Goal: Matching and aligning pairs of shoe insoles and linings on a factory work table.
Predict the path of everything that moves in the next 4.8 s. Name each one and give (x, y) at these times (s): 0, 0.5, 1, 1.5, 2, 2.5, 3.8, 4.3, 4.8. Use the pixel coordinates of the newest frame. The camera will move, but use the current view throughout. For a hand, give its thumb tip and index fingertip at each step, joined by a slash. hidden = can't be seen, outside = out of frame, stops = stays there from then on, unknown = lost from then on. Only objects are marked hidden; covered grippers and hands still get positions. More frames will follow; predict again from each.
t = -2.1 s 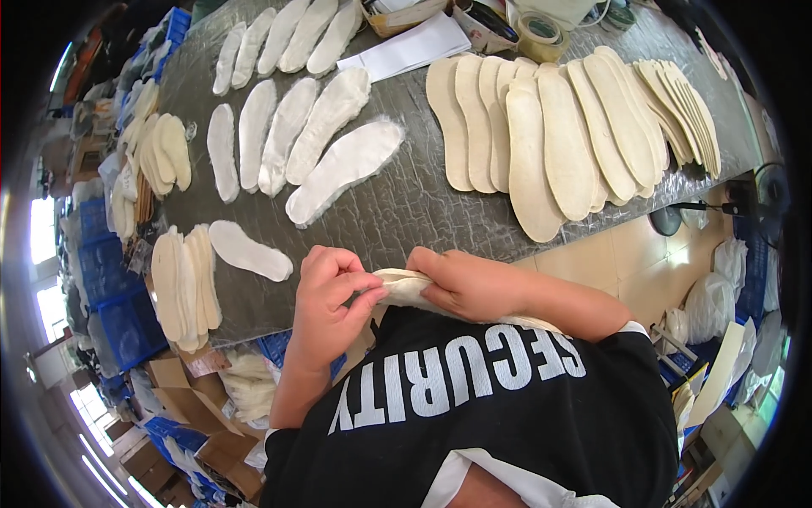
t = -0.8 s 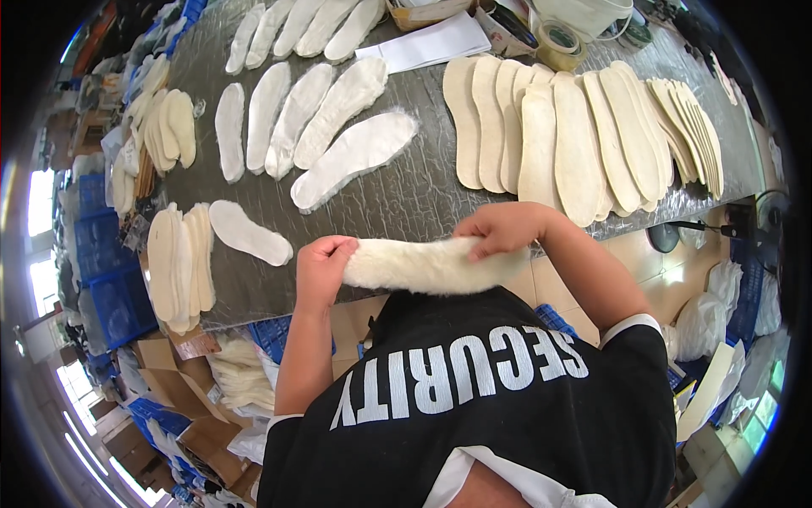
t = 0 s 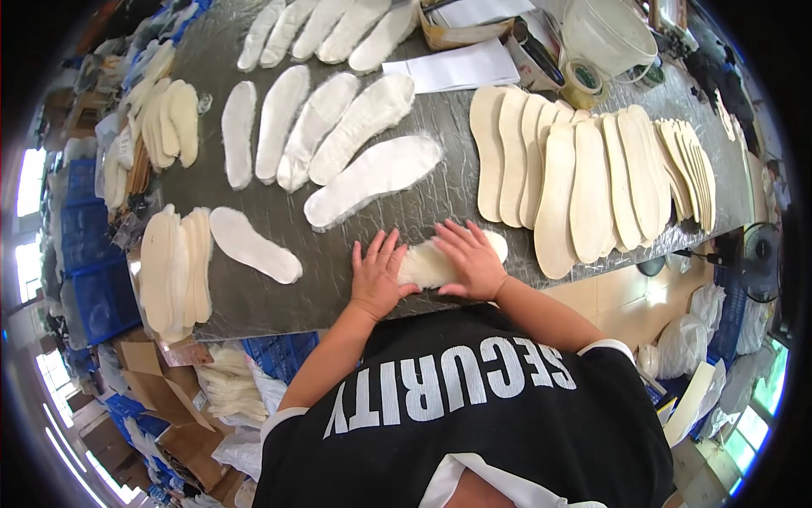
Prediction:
cream fleece-lined insole: (434, 263) (437, 255) (449, 250) (456, 292) (435, 293) (436, 290) (438, 289) (430, 284) (424, 295)
left hand: (415, 292)/(401, 246) (401, 285)/(402, 242) (453, 208)/(468, 189) (412, 252)/(411, 246) (386, 278)/(386, 274) (384, 274)/(380, 268) (391, 277)/(392, 272) (375, 275)/(368, 271) (375, 278)/(372, 273)
right hand: (440, 293)/(432, 243) (488, 262)/(491, 252) (469, 213)/(463, 213) (433, 250)/(436, 257) (395, 266)/(402, 267) (394, 266)/(400, 266) (395, 262)/(399, 261) (398, 260)/(398, 267) (411, 285)/(390, 271)

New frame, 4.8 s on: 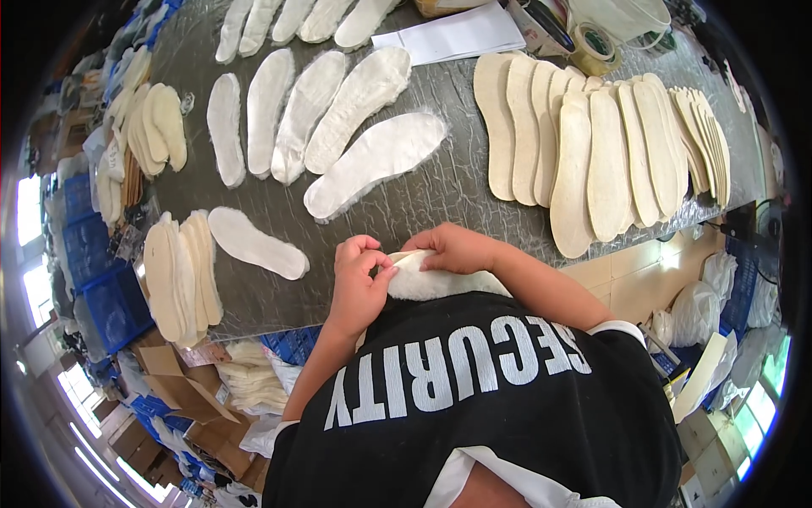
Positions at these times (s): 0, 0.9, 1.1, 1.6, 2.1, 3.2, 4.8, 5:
cream fleece-lined insole: (438, 281) (434, 289) (430, 290) (433, 289) (435, 279) (449, 269) (430, 247) (420, 246)
left hand: (386, 267)/(383, 262) (393, 271)/(393, 267) (397, 274)/(387, 257) (414, 290)/(406, 271) (400, 264)/(390, 260) (409, 250)/(410, 249) (409, 267)/(390, 220) (405, 271)/(382, 219)
right hand: (424, 271)/(401, 257) (414, 278)/(412, 268) (417, 278)/(415, 270) (418, 278)/(421, 273) (413, 255)/(417, 251) (414, 224)/(426, 234) (418, 291)/(408, 232) (418, 290)/(405, 232)

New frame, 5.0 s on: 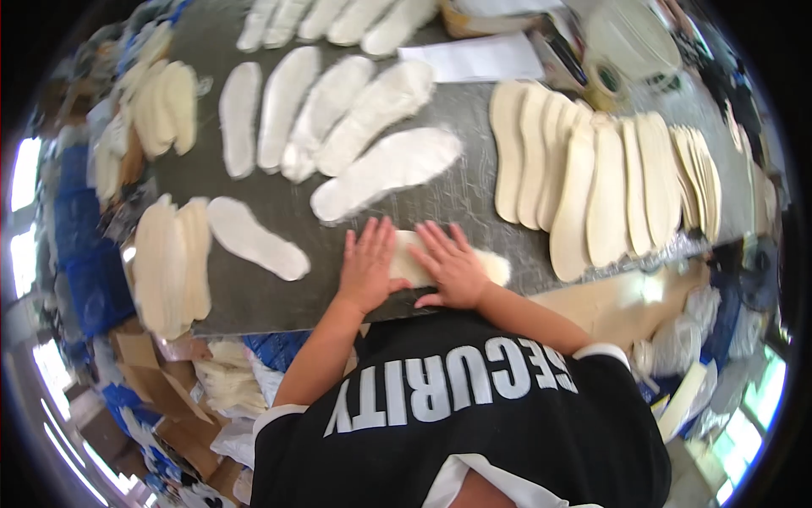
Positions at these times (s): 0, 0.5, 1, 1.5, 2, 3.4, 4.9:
cream fleece-lined insole: (425, 260) (332, 256) (159, 255) hidden hidden hidden hidden
white fleece lining: (256, 239) (256, 239) (256, 239) (264, 235) (339, 298) (475, 280) (475, 280)
left hand: (407, 283)/(391, 229) (366, 269)/(367, 253) (154, 273)/(141, 265) (273, 246)/(260, 243) (312, 331)/(311, 296) unknown
right hand: (419, 303)/(413, 244) (385, 296)/(374, 235) unknown

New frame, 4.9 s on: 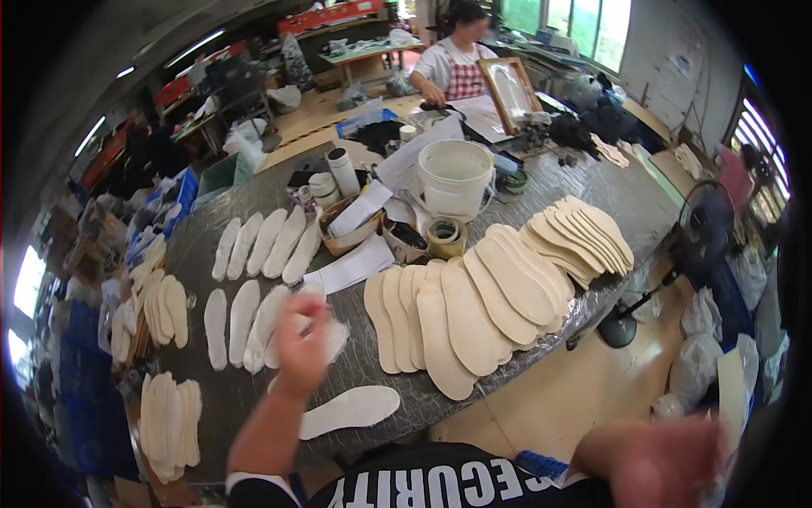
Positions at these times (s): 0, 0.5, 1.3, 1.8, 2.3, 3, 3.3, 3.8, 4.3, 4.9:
beige felt insole: (439, 340) (437, 337) (404, 334) (352, 403) (356, 419) (354, 418) (355, 417) (357, 416) (354, 417) (350, 419)
left hand: (328, 333)/(325, 315) (440, 370)/(444, 358) (373, 347)/(328, 311) (343, 436)/(325, 402) (341, 447)/(334, 419) (341, 446)/(335, 418) (341, 444)/(335, 416) (345, 443)/(339, 415) (351, 448)/(345, 417) (315, 429)/(310, 425)

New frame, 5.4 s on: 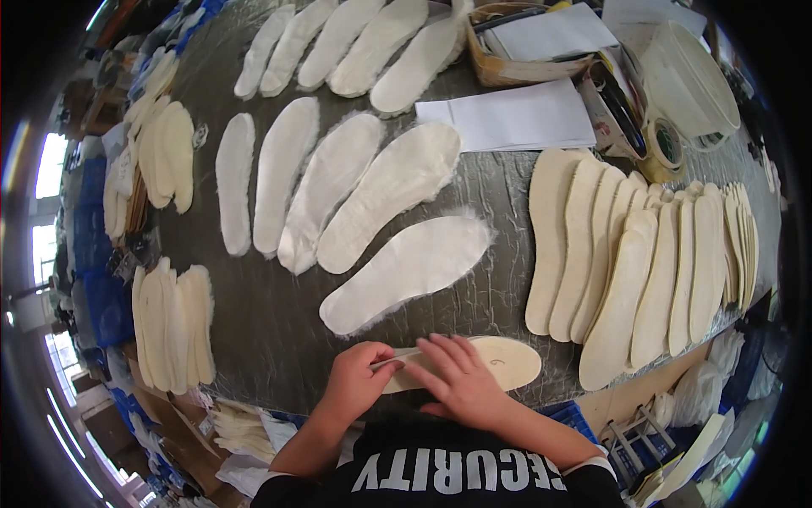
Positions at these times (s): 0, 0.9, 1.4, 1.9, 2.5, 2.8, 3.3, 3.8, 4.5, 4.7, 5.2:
white fleece lining: (403, 352) (400, 351) (398, 354) (398, 355) (394, 355) (395, 353) (410, 352) (413, 355) (469, 415) (476, 419) (432, 398)
beige felt insole: (457, 366) (445, 370) (443, 368) (443, 367) (444, 365) (445, 364) (436, 365) (429, 374) (476, 407) (483, 411) (433, 383)
left hand: (390, 362)/(387, 358) (384, 363)/(390, 360) (384, 360)/(391, 361) (389, 360)/(395, 365) (389, 364)/(394, 367) (389, 365)/(393, 369) (399, 380)/(396, 368) (382, 373)/(379, 361) (413, 412)/(401, 383) (415, 411)/(407, 391) (407, 396)/(399, 385)
right hand: (430, 407)/(414, 360) (426, 386)/(396, 365) (433, 384)/(408, 348) (437, 380)/(406, 346) (438, 379)/(407, 343) (435, 379)/(406, 344) (433, 382)/(415, 335) (442, 364)/(442, 351) (434, 375)/(424, 380) (441, 380)/(428, 384) (462, 398)/(466, 376)

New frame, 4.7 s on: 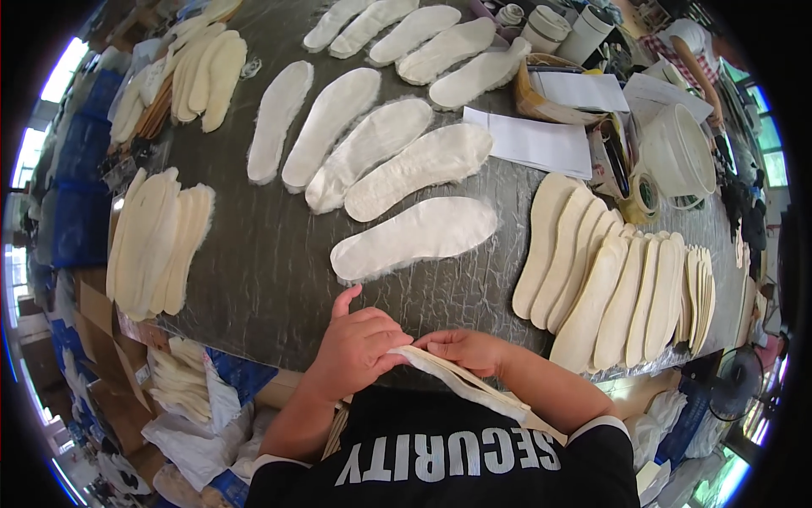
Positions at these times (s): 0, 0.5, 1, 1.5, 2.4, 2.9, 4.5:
white fleece lining: (459, 385) (417, 361) (428, 329) (442, 333) (138, 245) hidden hidden
beige felt insole: (467, 377) (421, 346) hidden hidden hidden hidden hidden
beige felt insole: (590, 307) (590, 307) (590, 307) (590, 307) (590, 307) (589, 300) (400, 326)
left hand: (407, 364)/(405, 342) (394, 355)/(387, 343) (423, 359)/(425, 313) (420, 356)/(419, 322) (101, 259)/(102, 253) (462, 281)/(468, 271) (349, 358)/(358, 357)
right hand: (427, 346)/(410, 351) (446, 364)/(449, 347) (421, 371)/(434, 310) (457, 350)/(466, 311) (525, 320)/(536, 309) (548, 365)/(562, 351) (454, 347)/(457, 327)

